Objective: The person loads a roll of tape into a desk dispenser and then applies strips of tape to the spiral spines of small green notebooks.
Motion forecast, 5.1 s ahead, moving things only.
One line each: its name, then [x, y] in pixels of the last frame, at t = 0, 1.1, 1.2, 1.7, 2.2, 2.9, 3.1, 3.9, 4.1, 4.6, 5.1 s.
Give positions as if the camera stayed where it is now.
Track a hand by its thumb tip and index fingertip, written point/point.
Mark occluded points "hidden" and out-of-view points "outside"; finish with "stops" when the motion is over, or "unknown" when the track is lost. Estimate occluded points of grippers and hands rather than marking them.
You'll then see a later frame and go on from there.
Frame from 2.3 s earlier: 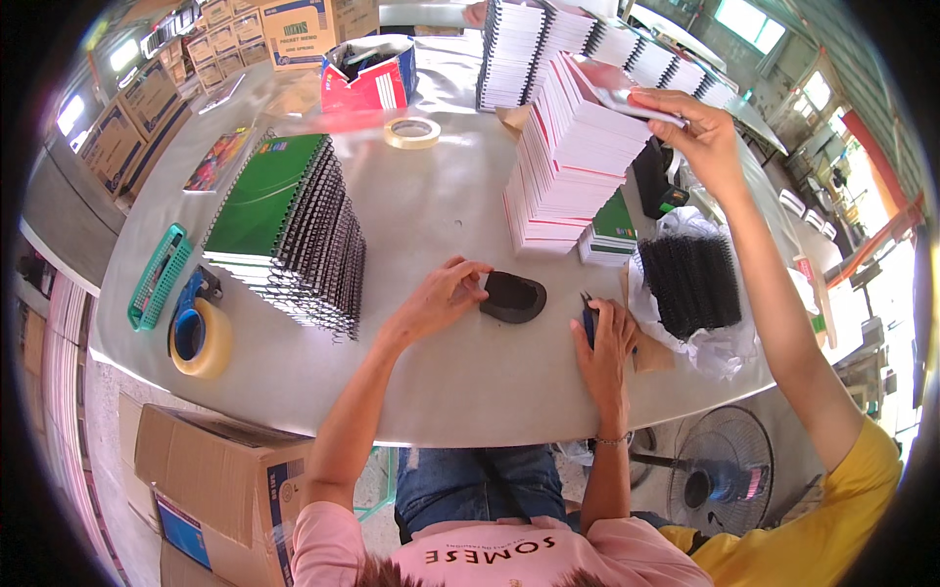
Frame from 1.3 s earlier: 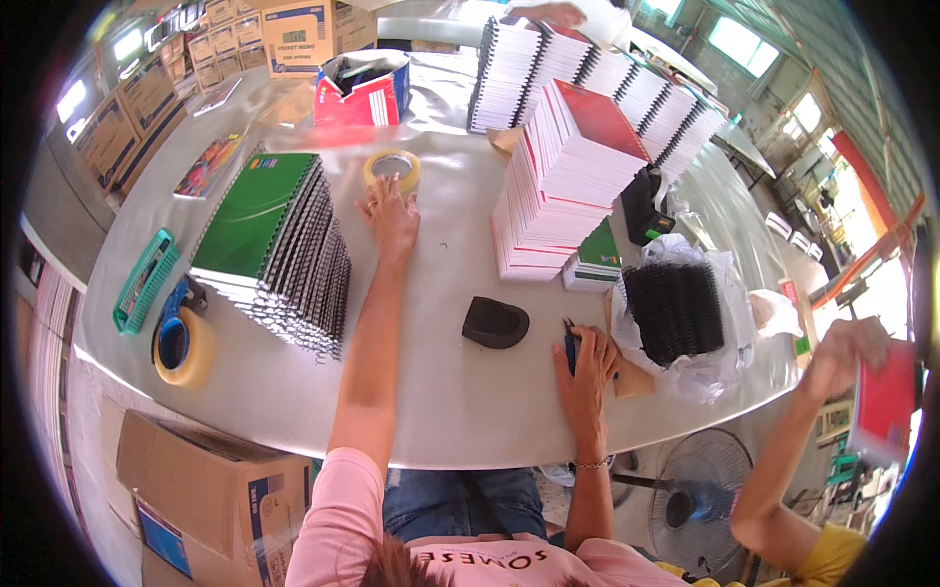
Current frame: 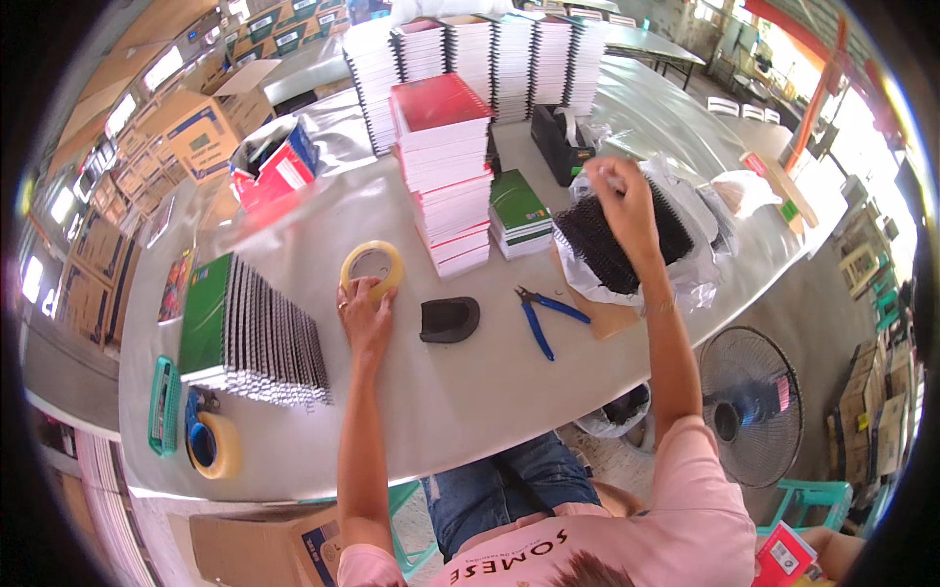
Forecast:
clear yellowish tape roll: [372, 270] [375, 258] [376, 258] [372, 258] [362, 254] [361, 251] [364, 250] [360, 260] [363, 258] [365, 263] [348, 276]
large black tape dispenser: [561, 144] [561, 144] [561, 144] [561, 144] [561, 144] [561, 144] [561, 144] [560, 139] [574, 121] [630, 142] [534, 360]
small black tape dispenser: [492, 150] [485, 133] [486, 127] [502, 3] outside outside [271, 181] stops
thin white tape roll: [570, 128] [570, 128] [570, 128] [570, 128] [570, 128] [570, 128] [570, 128] [566, 120] [568, 97] [604, 92] [492, 310]
rounded black plastic piece: [449, 320] [449, 320] [449, 320] [449, 320] [449, 320] [449, 320] [449, 320] [449, 320] [449, 320] [449, 320] [431, 328]
left hand: [391, 292]/[377, 282] [389, 297]/[375, 288] [391, 296]/[377, 287] [397, 296]/[383, 285] [400, 296]/[386, 286] [398, 299]/[384, 288] [398, 298]/[384, 287] [391, 296]/[379, 285] [401, 289]/[388, 278] [397, 288]/[383, 278] [436, 355]/[418, 339]
right hand: [594, 174]/[591, 169] [480, 146]/[490, 135] [482, 135]/[491, 126] outside/[523, 5] outside [465, 12]/outside [515, 47]/[524, 35] [565, 155]/[597, 148] [576, 109]/[602, 107] [655, 115]/[677, 114] [593, 362]/[613, 298]

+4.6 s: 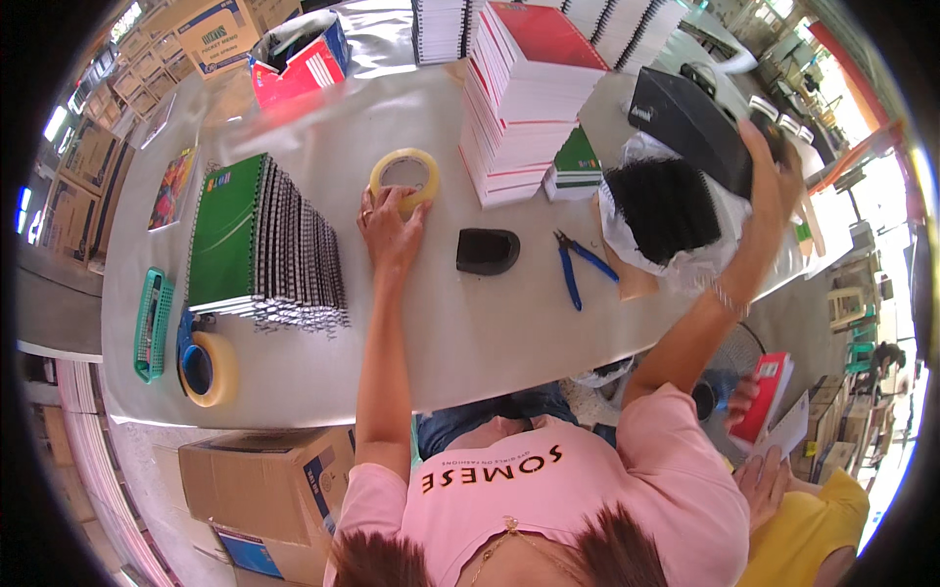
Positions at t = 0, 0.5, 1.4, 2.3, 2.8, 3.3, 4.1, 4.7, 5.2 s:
large black tape dispenser: [705, 132] [589, 317] [510, 287] [498, 276] stops
thin white tape roll: [701, 81] [564, 267] [509, 261] [453, 285] [431, 288] [389, 209] [384, 165] [609, 182] [656, 128]
black plastic dispenser hub: hidden [560, 261] [502, 257] [460, 268] [452, 267] [524, 255] [560, 233] [644, 221] [691, 148]
rounded black plastic piece: [488, 251] [470, 256] [413, 303] stops
left hand: [422, 206]/[407, 193] [460, 283]/[444, 265] [475, 248]/[495, 215] [436, 254]/[454, 233] [418, 276]/[425, 247] [398, 203]/[398, 185] [385, 144]/[388, 137] [507, 213]/[503, 183] [421, 200]/[414, 179]
right hand: [736, 118]/[750, 121] [645, 331]/[666, 274] [516, 290]/[533, 234] [494, 264]/[499, 224] [461, 290]/[476, 247] [474, 277]/[495, 238] [535, 240]/[541, 200] [626, 197]/[622, 191] [659, 137]/[667, 136]

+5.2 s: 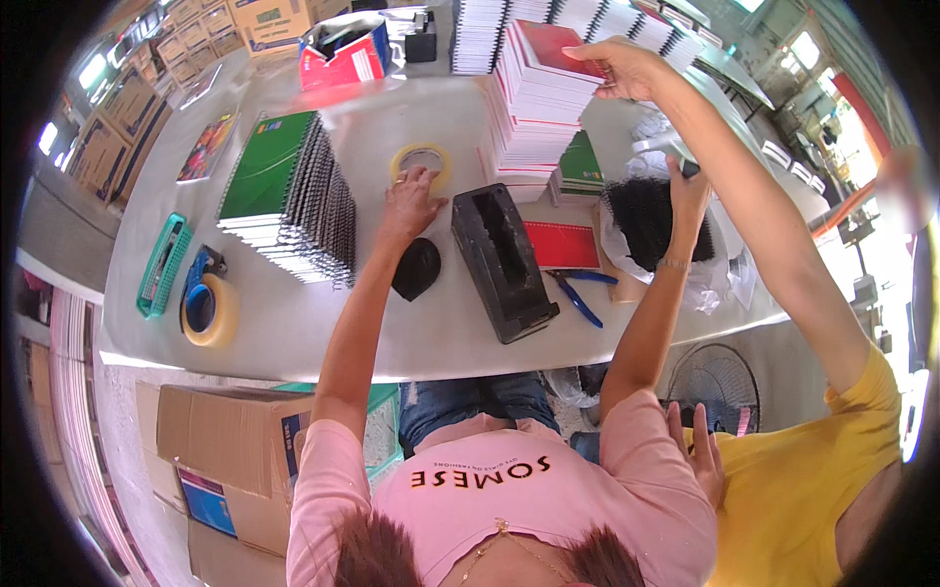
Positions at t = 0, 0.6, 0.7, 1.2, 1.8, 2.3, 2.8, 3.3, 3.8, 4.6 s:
clear yellowish tape roll: [420, 167] [398, 241] [396, 271] [389, 332] [345, 320] [366, 314] [384, 327] [369, 315] [359, 302] [388, 305]
thin white tape roll: [655, 147] [642, 131] [642, 131] [642, 131] [642, 131] hidden hidden hidden hidden hidden
black plastic dispenser hub: [687, 169] [534, 272] [522, 275] [449, 331] [434, 333] [469, 323] [460, 330] [456, 318] [439, 320] [463, 317]
left hand: [437, 194]/[433, 174] [372, 253]/[373, 231] [379, 286]/[371, 257] [399, 340]/[380, 303] [294, 329]/[292, 303] [309, 321]/[304, 293] [347, 341]/[339, 312] [341, 336]/[331, 309] [337, 326]/[328, 298] [372, 312]/[377, 298]
right hand: [658, 157]/[666, 157] [495, 277]/[496, 273] [477, 279]/[481, 264] [415, 347]/[413, 307] [396, 347]/[400, 312] [436, 334]/[438, 291] [419, 339]/[415, 309] [412, 328]/[413, 287] [400, 328]/[399, 293] [424, 322]/[418, 290]

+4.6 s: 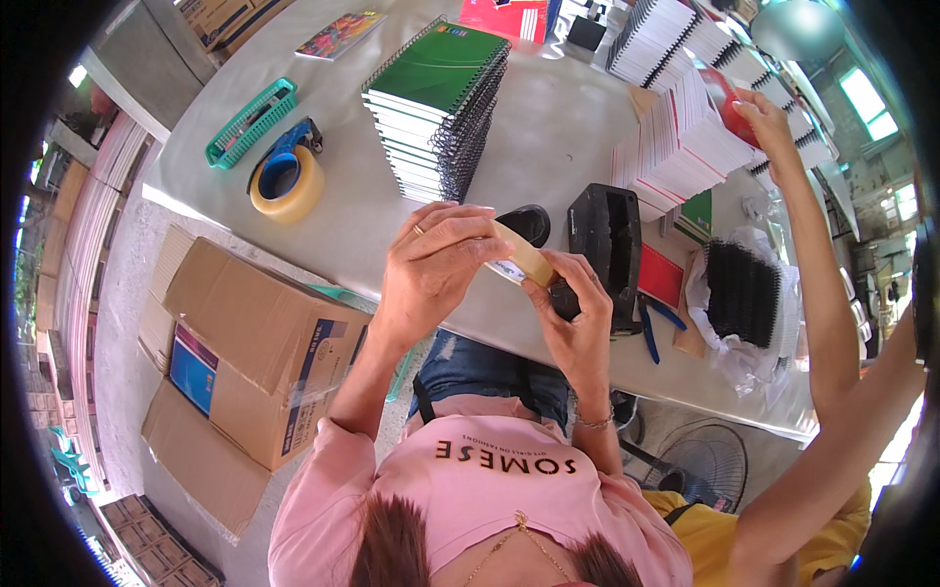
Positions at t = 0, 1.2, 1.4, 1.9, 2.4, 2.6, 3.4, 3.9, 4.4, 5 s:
clear yellowish tape roll: [513, 254] [527, 237] [537, 234] [567, 230] [578, 235] [579, 237] [593, 239] [581, 233] [592, 235] [599, 226]
black plastic dispenser hub: [566, 298] [585, 276] [595, 279] [617, 290] [619, 292] [619, 294] [624, 293] [617, 285] [625, 285] [629, 283]
left hand: [487, 253]/[503, 242] [501, 263]/[506, 234] [499, 254]/[505, 234] [519, 242]/[527, 227] [521, 243]/[532, 230] [524, 243]/[534, 230] [536, 244]/[550, 229] [527, 239]/[540, 221] [534, 238]/[547, 224] [538, 228]/[549, 215]
right hand: [526, 285]/[536, 253] [548, 259]/[561, 230] [556, 257]/[573, 229] [580, 260]/[599, 234] [585, 266]/[605, 238] [584, 267]/[607, 239] [591, 267]/[614, 242] [584, 257]/[604, 234] [592, 258]/[615, 234] [595, 251]/[618, 229]

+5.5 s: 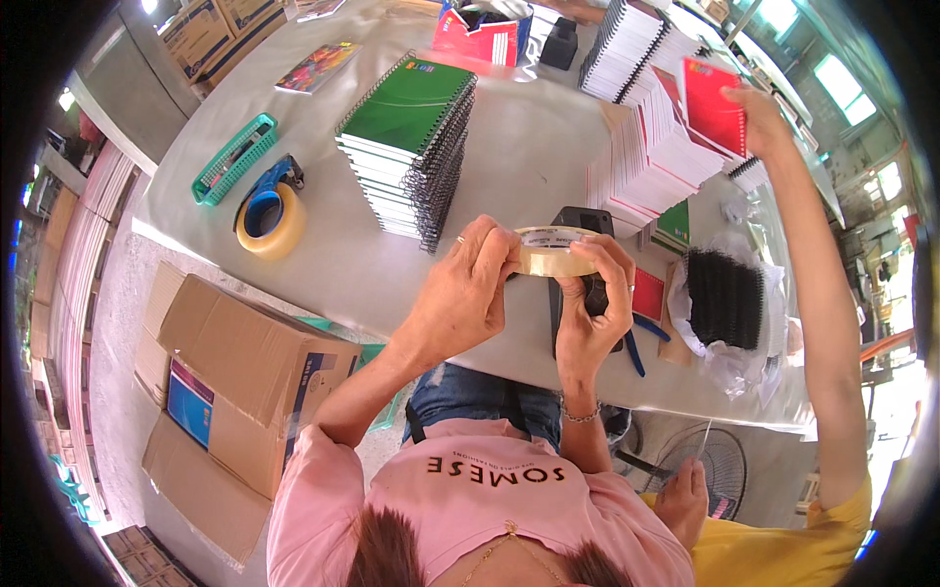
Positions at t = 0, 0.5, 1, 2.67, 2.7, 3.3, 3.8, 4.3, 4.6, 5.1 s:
clear yellowish tape roll: [555, 251] [557, 233] [565, 236] [549, 231] [549, 231] [555, 241] [536, 262] [531, 261] [528, 253] [569, 287]
black plastic dispenser hub: [593, 295] [597, 290] [597, 294] [593, 277] [595, 276] [596, 273] [581, 289] [572, 295] [572, 297] [599, 279]
left hand: [499, 266]/[508, 253] [507, 249]/[511, 233] [509, 247]/[516, 236] [508, 243]/[511, 226] [508, 242]/[511, 225] [518, 246]/[525, 234] [531, 259]/[535, 250] [549, 285]/[541, 213] [515, 255]/[505, 216] [536, 235]/[554, 234]
right hand: [557, 266]/[576, 242] [559, 258]/[581, 238] [559, 262]/[577, 240] [552, 251]/[572, 227] [553, 250]/[574, 227] [556, 253]/[573, 230] [563, 261]/[564, 240] [570, 263]/[563, 243] [576, 261]/[568, 242] [642, 255]/[614, 249]

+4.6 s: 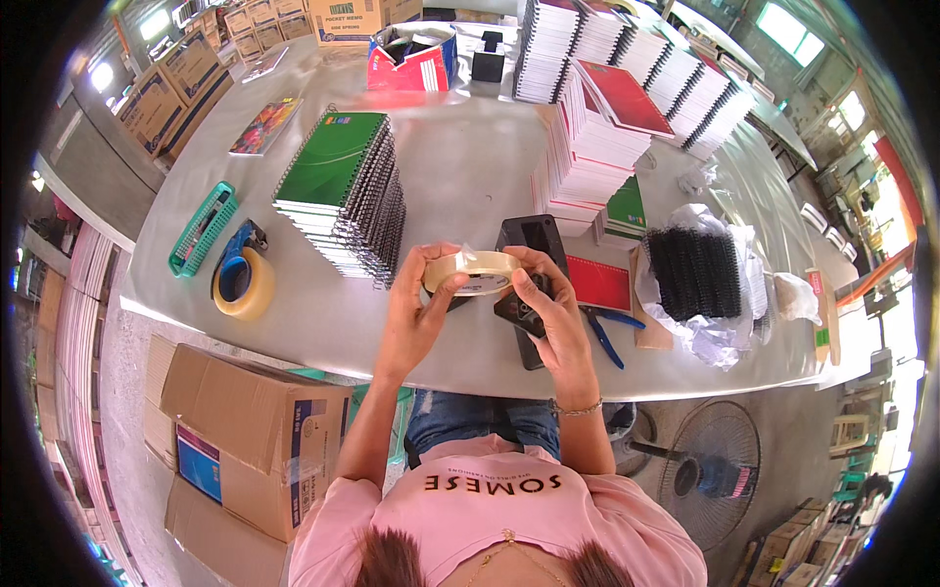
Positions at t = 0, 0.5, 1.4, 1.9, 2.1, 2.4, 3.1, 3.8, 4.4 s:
clear yellowish tape roll: [472, 273] [515, 298] [533, 291] [524, 288] [521, 283] [513, 265] [494, 262] [505, 270] [514, 268]
black plastic dispenser hub: [523, 307] [546, 284] [526, 296] [519, 292] [512, 287] [531, 273] [499, 266] [506, 274] [515, 270]
left hand: [461, 277]/[445, 242] [471, 255]/[492, 250] [491, 247]/[519, 245] [486, 243]/[509, 244] [484, 241]/[496, 233] [464, 252]/[507, 242] [484, 258]/[496, 231] [491, 271]/[486, 241] [466, 250]/[492, 242]
right hand: [518, 272]/[511, 254] [584, 251]/[556, 251] [567, 289]/[543, 255] [559, 288]/[548, 251] [546, 284]/[540, 256] [514, 277]/[525, 264] [508, 284]/[551, 233] [508, 309]/[524, 243] [517, 305]/[548, 232]

